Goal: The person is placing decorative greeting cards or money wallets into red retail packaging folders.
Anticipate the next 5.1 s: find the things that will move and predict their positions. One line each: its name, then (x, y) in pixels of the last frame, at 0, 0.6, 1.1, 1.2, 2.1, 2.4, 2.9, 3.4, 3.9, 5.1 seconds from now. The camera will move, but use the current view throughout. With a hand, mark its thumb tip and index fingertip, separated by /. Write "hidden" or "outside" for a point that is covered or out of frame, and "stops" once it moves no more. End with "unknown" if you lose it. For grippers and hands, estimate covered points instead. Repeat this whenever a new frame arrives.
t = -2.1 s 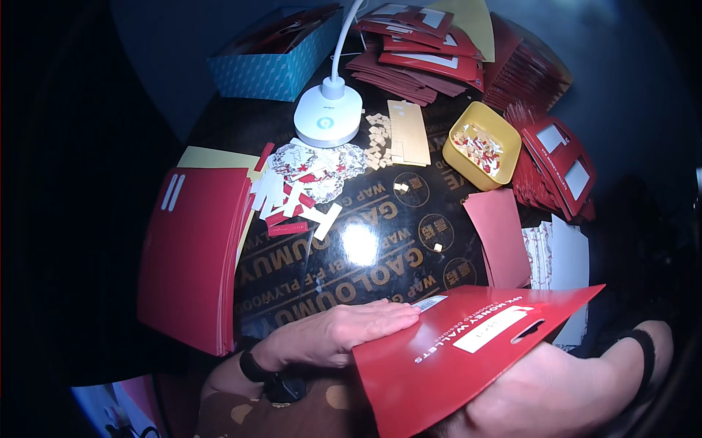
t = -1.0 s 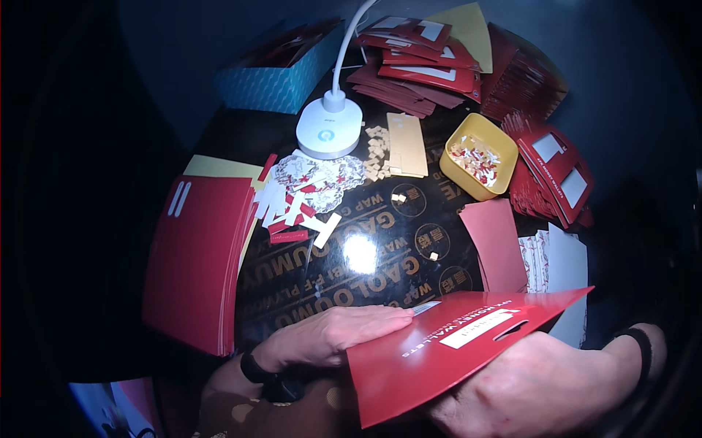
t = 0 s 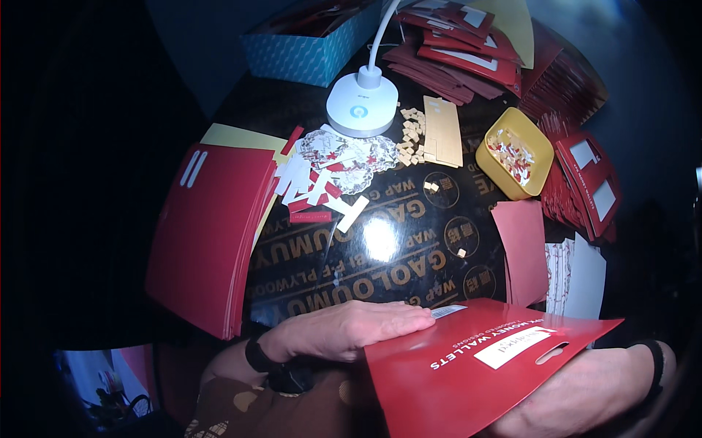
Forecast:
red money wallet packaging folder: (472, 361) (464, 362) (461, 359) (460, 359) (464, 329) (467, 336) (453, 338) (453, 352) (469, 364) (466, 362)
left hand: (396, 360)/(430, 317) (393, 359)/(426, 318) (393, 361)/(422, 317) (394, 361)/(423, 317) (388, 352)/(417, 311) (392, 356)/(424, 314) (379, 350)/(409, 309) (388, 368)/(425, 324) (387, 380)/(429, 336) (391, 377)/(430, 335)
right hand: (282, 390)/(285, 377) (472, 417)/(473, 405) (452, 398)/(451, 384) (439, 392)/(438, 377) (488, 411)/(463, 375) (493, 425)/(467, 389) (563, 374)/(555, 353) unknown

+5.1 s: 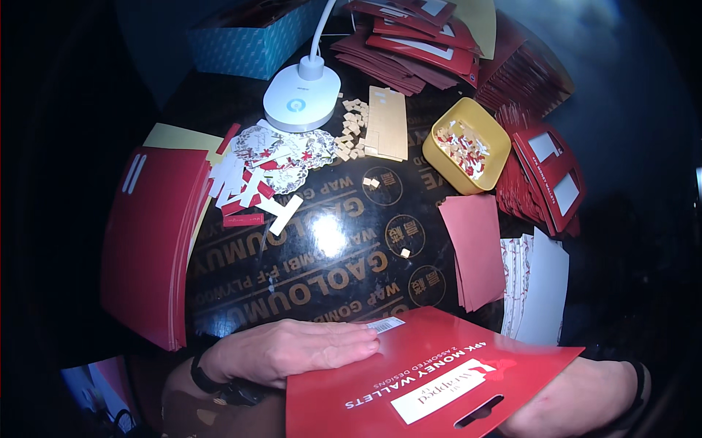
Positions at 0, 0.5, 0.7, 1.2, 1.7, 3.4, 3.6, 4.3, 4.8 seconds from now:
red money wallet packaging folder: (415, 374) (417, 372) (419, 376) (419, 379) (418, 374) (407, 371) (397, 369) (405, 370) (407, 369)
left hand: (337, 388)/(373, 345) (339, 387)/(372, 347) (338, 383)/(371, 347) (340, 378)/(367, 349) (334, 378)/(366, 349) (329, 385)/(365, 342) (323, 382)/(360, 338) (329, 380)/(364, 340) (331, 377)/(364, 339)
right hand: (456, 342)/(453, 331) (454, 341)/(453, 331) (454, 340)/(453, 331) (449, 344)/(450, 334) (475, 354)/(477, 345) (492, 404)/(491, 394) (492, 405)/(484, 392) (481, 395)/(464, 381) (470, 379)/(451, 366)

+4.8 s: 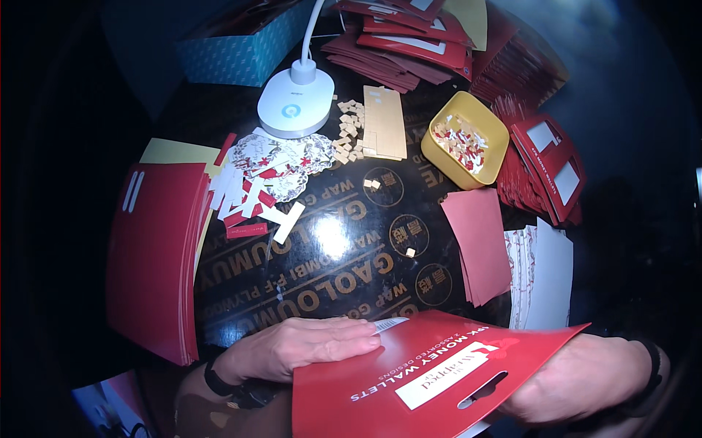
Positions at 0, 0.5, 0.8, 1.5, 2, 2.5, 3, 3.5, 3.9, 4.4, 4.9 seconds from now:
red money wallet packaging folder: (419, 370) (419, 372) (407, 369) (405, 345) (389, 254) (389, 191) (364, 243) stops
left hand: (345, 382)/(374, 343) (346, 385)/(376, 344) (340, 386)/(372, 346) (318, 364)/(341, 321) (330, 304)/(346, 257) (315, 209)/(327, 186) (289, 229)/(287, 203) unknown
right hand: (482, 377)/(463, 364) (498, 391)/(478, 373) (513, 417)/(494, 394) (554, 368)/(543, 363) (440, 277)/(436, 250) (426, 214)/(421, 188) (440, 210)/(435, 202) (408, 235)/(395, 217) (405, 238)/(396, 223) (414, 232)/(413, 214) (400, 279)/(396, 262)

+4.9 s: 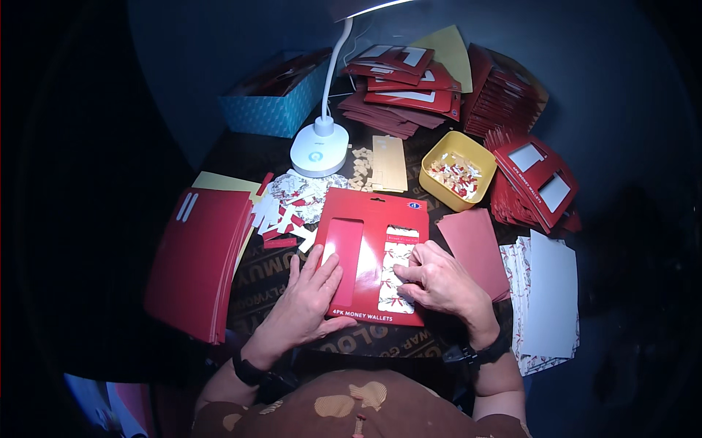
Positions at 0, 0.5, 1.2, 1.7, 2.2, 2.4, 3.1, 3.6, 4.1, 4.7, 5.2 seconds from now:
red money wallet packaging folder: (372, 256) (381, 266) (373, 267) (383, 266) stops
left hand: (352, 323)/(338, 270) (358, 313)/(350, 276) (303, 244)/(297, 239) (319, 182)/(319, 182) (348, 192)/(341, 189) (345, 189)/(339, 186) (337, 185)/(334, 186) (337, 185)/(332, 186) (391, 244)/(385, 248) (389, 242)/(389, 238) (386, 238)/(389, 237)
right hand: (403, 288)/(400, 275) (420, 291)/(417, 280) (387, 284)/(384, 258) (420, 227)/(419, 223) (425, 226)/(423, 223) (424, 227)/(422, 223) (421, 229)/(419, 225) (418, 229)/(415, 225) (397, 239)/(394, 246) (398, 235)/(398, 238) (398, 238)/(396, 238)

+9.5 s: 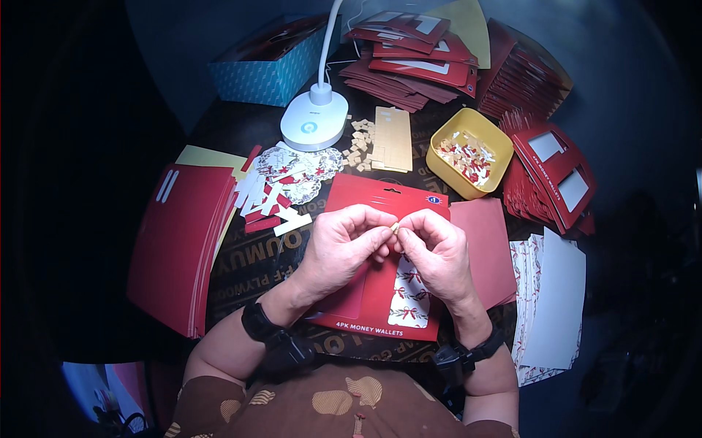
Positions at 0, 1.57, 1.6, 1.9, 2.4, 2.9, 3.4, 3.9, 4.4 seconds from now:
small tan adhesive square: (395, 228) (375, 206) (375, 207) (374, 209) (396, 242) (396, 251) (448, 213) (410, 233) (357, 252)
left hand: (387, 229)/(395, 224) (364, 203)/(370, 211) (365, 203)/(370, 211) (363, 200)/(367, 212) (388, 236)/(389, 243) (389, 244)/(389, 252) (347, 247)/(353, 239) (353, 309)/(359, 280) (362, 321)/(362, 290)
right hand: (399, 231)/(395, 232) (482, 179)/(482, 177) (479, 181)/(480, 179) (469, 188)/(468, 182) (406, 236)/(405, 239) (400, 243)/(401, 252) (456, 213)/(453, 214) (421, 241)/(423, 242) (368, 254)/(371, 256)

